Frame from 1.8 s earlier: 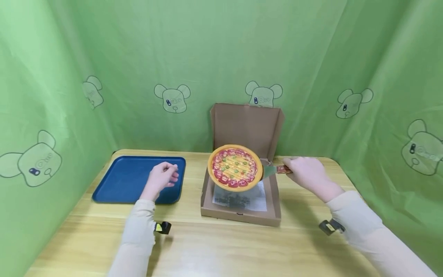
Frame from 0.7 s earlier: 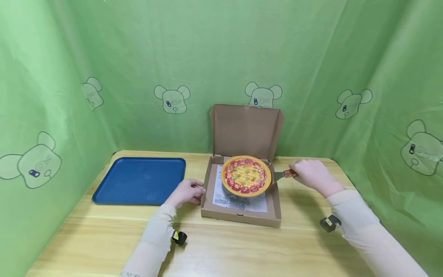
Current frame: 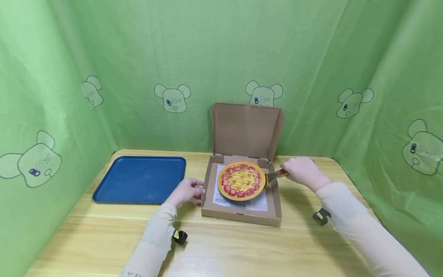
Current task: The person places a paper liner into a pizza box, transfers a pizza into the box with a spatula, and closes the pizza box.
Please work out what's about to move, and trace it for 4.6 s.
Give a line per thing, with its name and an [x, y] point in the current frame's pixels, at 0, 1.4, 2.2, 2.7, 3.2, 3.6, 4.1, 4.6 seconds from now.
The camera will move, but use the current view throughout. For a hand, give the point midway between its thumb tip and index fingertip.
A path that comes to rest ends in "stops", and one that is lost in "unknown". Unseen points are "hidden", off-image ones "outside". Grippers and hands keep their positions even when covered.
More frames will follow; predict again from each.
metal spatula with wooden handle: [271, 177] [265, 171] [274, 178] [281, 178] [287, 178] [291, 177] [297, 177] [306, 178]
right hand: [297, 172] [290, 159] [304, 164] [312, 166] [319, 163] [321, 160] [328, 158] [340, 164]

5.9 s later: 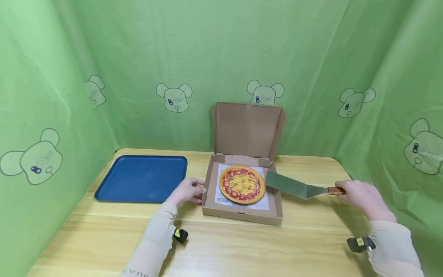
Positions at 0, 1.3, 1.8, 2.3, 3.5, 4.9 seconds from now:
metal spatula with wooden handle: [307, 190] [278, 174] [254, 164] [224, 161] [175, 163] [152, 179]
left hand: [217, 186] [190, 166] [155, 159] [122, 168] [118, 197] [118, 197]
right hand: [347, 194] [321, 179] [295, 167] [265, 161] [216, 159] [181, 178]

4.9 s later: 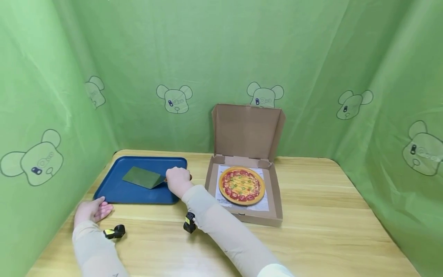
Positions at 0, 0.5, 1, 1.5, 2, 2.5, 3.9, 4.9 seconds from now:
left hand: [119, 198] [119, 198] [119, 198] [119, 198] [118, 198] [124, 184] [201, 126] unknown
right hand: [181, 179] [176, 179] [181, 180] [189, 178] [206, 170] [236, 165] [294, 138] unknown

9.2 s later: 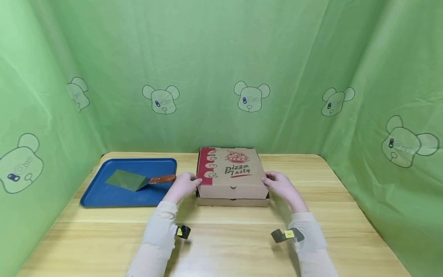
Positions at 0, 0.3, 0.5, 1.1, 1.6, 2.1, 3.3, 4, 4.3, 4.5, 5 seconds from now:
left hand: [212, 180] [211, 181] [211, 181] [206, 183] [210, 193] [211, 193] [208, 188] [208, 180] stops
right hand: [273, 175] [273, 176] [273, 177] [281, 179] [278, 193] [277, 193] [278, 189] [275, 182] stops

